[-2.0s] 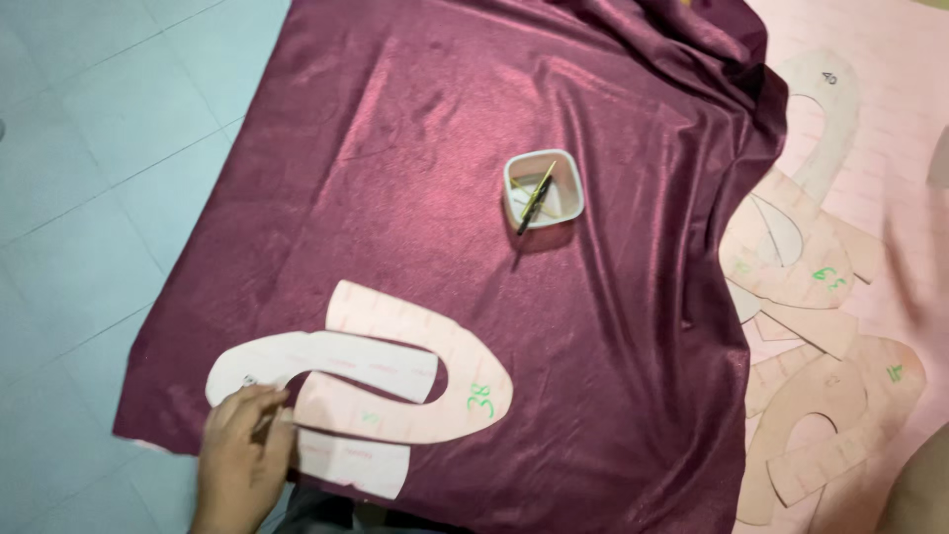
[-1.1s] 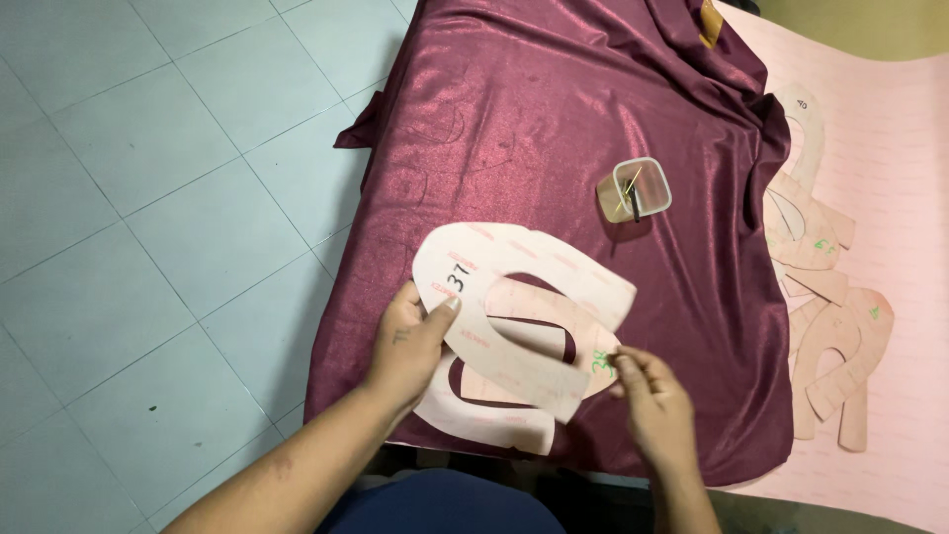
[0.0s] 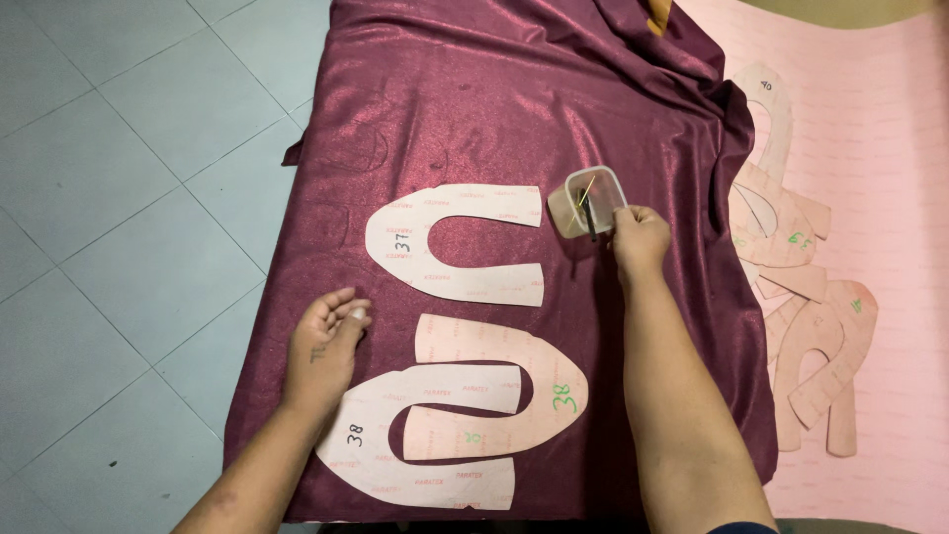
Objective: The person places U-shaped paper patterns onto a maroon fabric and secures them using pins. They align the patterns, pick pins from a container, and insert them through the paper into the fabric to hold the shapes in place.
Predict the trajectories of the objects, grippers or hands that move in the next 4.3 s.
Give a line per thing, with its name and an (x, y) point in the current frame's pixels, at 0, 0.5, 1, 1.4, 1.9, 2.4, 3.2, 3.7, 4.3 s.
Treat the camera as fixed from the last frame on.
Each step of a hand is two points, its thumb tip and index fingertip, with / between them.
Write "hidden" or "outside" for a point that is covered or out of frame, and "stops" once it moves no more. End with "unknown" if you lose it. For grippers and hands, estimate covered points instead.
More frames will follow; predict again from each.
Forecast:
small clear plastic container: (589, 203) (656, 204) stops
left hand: (358, 312)/(355, 291) (342, 305)/(334, 282) (376, 273)/(360, 231) (377, 274)/(361, 233) (379, 274)/(363, 233) (366, 270)/(364, 239) stops
right hand: (622, 201)/(615, 207) (692, 224)/(680, 225) (546, 276)/(545, 272) (533, 280)/(540, 279) (541, 288)/(544, 297) (533, 292)/(535, 297) stops

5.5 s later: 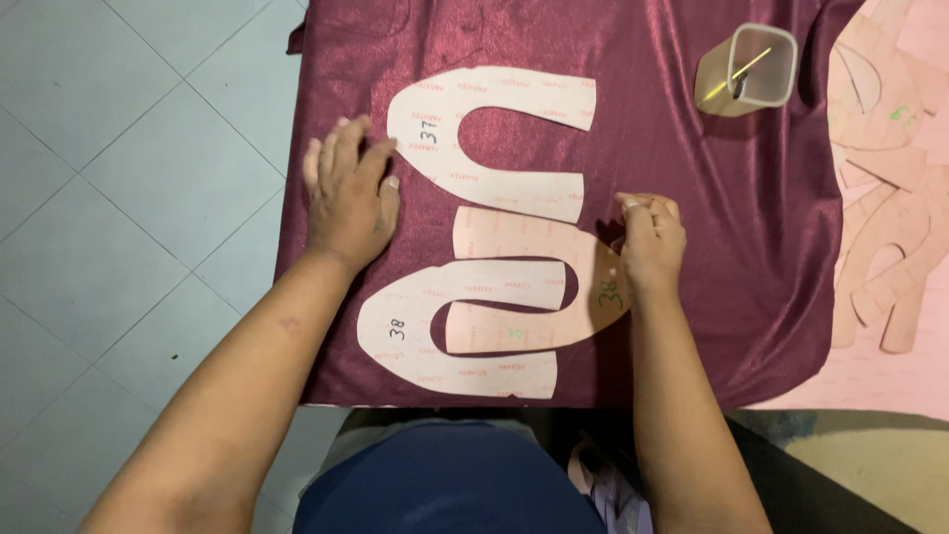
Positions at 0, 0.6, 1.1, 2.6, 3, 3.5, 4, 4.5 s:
thin gold pin-like stick: (629, 203) (453, 284) (390, 287) (425, 271) (461, 260) (451, 269) (460, 263) (471, 264)
left hand: (394, 182)/(392, 149) (422, 345)/(426, 310) (422, 360)/(419, 345) (420, 357)/(415, 327) (416, 348)/(418, 311) (414, 345)/(427, 299) (413, 343)/(428, 300) (418, 338)/(433, 290)
right hand: (629, 201)/(616, 199) (468, 287)/(463, 278) (398, 283)/(401, 274) (429, 276)/(434, 271) (477, 265)/(478, 257) (468, 274)/(468, 268) (467, 273)/(469, 269) (487, 273)/(488, 268)

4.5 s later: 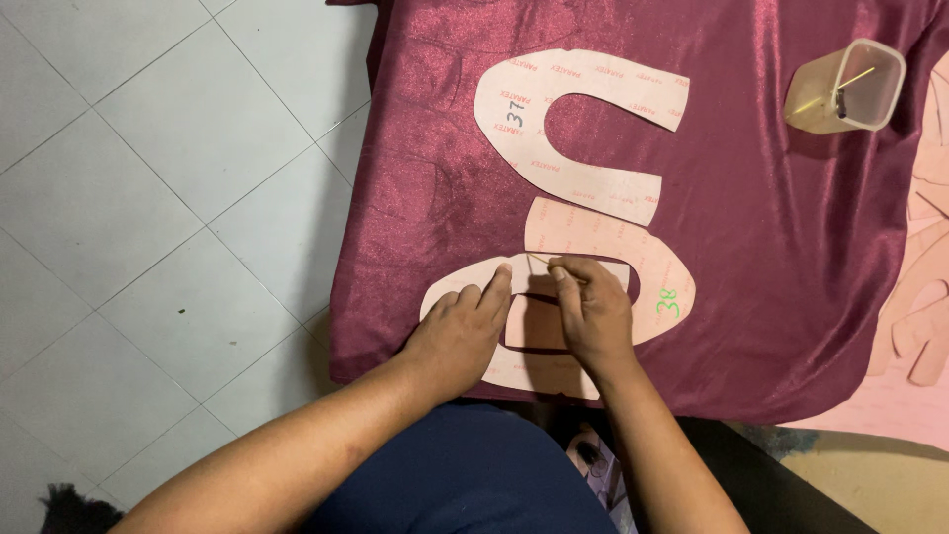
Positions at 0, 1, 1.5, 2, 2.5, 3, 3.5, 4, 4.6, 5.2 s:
thin gold pin-like stick: (544, 261) (637, 272) (630, 275) (650, 278) (653, 296) (649, 304) (652, 306) (650, 299) (646, 318) (646, 320)
left hand: (480, 331)/(500, 283) (524, 322)/(528, 284) (539, 321)/(570, 272) (534, 323)/(573, 274) (534, 323)/(583, 276) (539, 323)/(583, 278) (539, 326)/(585, 278) (539, 322)/(584, 279) (538, 323)/(585, 278) (548, 322)/(583, 280)
right hand: (562, 273)/(561, 267) (634, 276)/(633, 273) (641, 280)/(637, 274) (656, 283)/(652, 277) (655, 294)/(655, 291) (649, 300)/(648, 296) (654, 313)/(649, 307) (651, 296)/(648, 293) (648, 322)/(644, 316) (647, 321)/(643, 316)

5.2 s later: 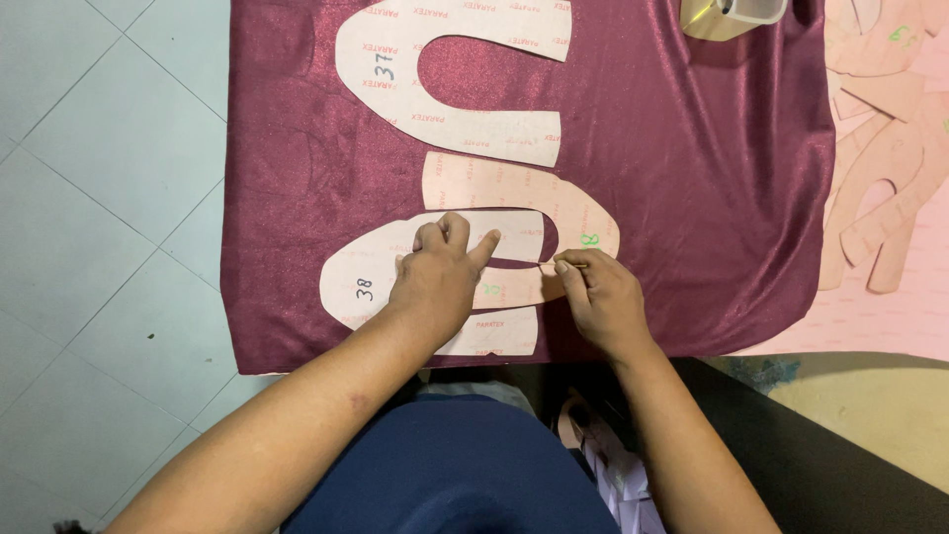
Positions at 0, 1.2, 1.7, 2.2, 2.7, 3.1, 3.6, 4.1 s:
pink U-shaped paper pattern with green 38: (580, 236) (578, 243) (579, 239) (782, 252) (774, 245) stops
thin gold pin-like stick: (559, 263) (617, 238) (624, 220) (864, 255) (514, 252) (537, 251) (550, 250) (502, 248)
left hand: (464, 280)/(493, 232) (398, 289)/(420, 252) (408, 288)/(422, 253) (396, 307)/(424, 245) (395, 288)/(405, 243) (380, 295)/(405, 242) (406, 318)/(409, 243) (398, 325)/(385, 248)
right hand: (559, 264)/(557, 259) (568, 256)/(631, 221) (583, 239)/(625, 215) (820, 243)/(825, 244) (528, 250)/(518, 247) (541, 250)/(536, 243) (553, 253)/(549, 247) (509, 253)/(504, 244)

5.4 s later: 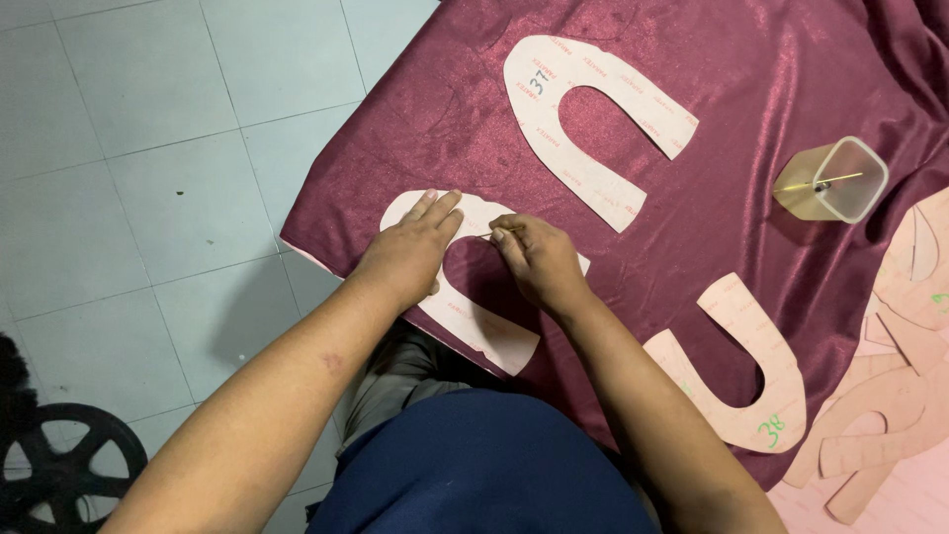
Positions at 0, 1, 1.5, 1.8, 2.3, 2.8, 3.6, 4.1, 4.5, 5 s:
thin gold pin-like stick: (494, 234) (446, 270) (448, 267) (453, 275) (461, 297) (522, 340) (449, 264) (460, 299) (530, 345) (544, 353)
left hand: (422, 278)/(458, 214) (429, 285)/(458, 212) (433, 281)/(460, 213) (436, 289)/(459, 215) (437, 294)/(462, 219) (433, 294)/(459, 219) (440, 276)/(468, 214) (433, 295)/(462, 221) (437, 279)/(452, 231) (409, 304)/(481, 293)
right hand: (496, 234)/(498, 226) (460, 291)/(446, 272) (452, 291)/(451, 275) (459, 290)/(458, 279) (466, 310)/(465, 301) (523, 340)/(525, 337) (448, 273)/(453, 268) (461, 308)/(462, 300) (532, 350)/(536, 344) (542, 351)/(543, 347)

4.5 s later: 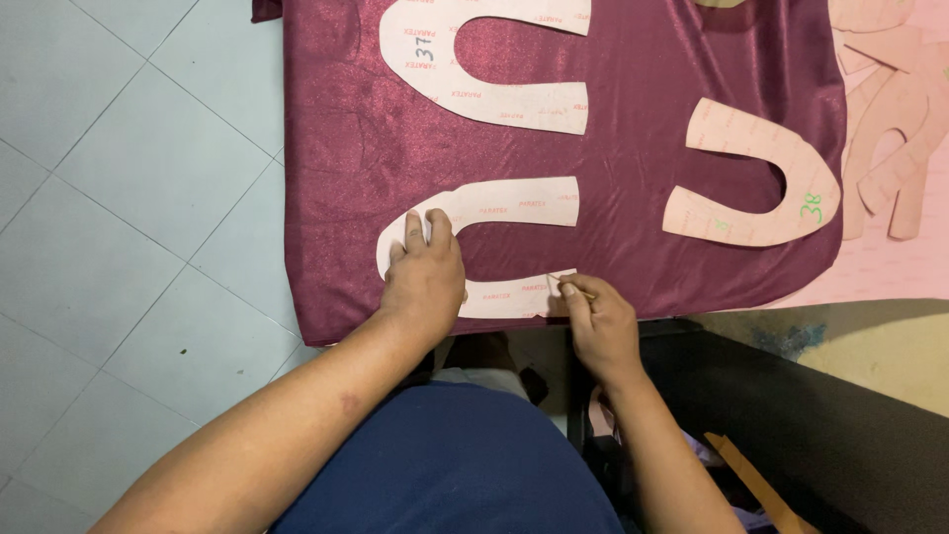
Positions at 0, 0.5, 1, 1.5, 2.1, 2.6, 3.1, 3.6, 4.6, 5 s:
thin gold pin-like stick: (566, 283) (582, 281) (572, 285) (589, 283) (591, 274) (588, 283) (593, 301) (594, 306) (594, 318) (594, 316)
left hand: (452, 283)/(435, 234) (444, 321)/(496, 269) (454, 308)/(507, 280) (461, 311)/(511, 279) (491, 316)/(507, 284) stops
right hand: (571, 286)/(570, 278) (581, 281)/(578, 276) (578, 286)/(573, 277) (591, 281)/(586, 274) (593, 276)/(587, 269) (588, 291)/(586, 283) (590, 301)/(585, 295) (593, 310)/(588, 303) (588, 320)/(584, 313) (587, 318)/(582, 310)

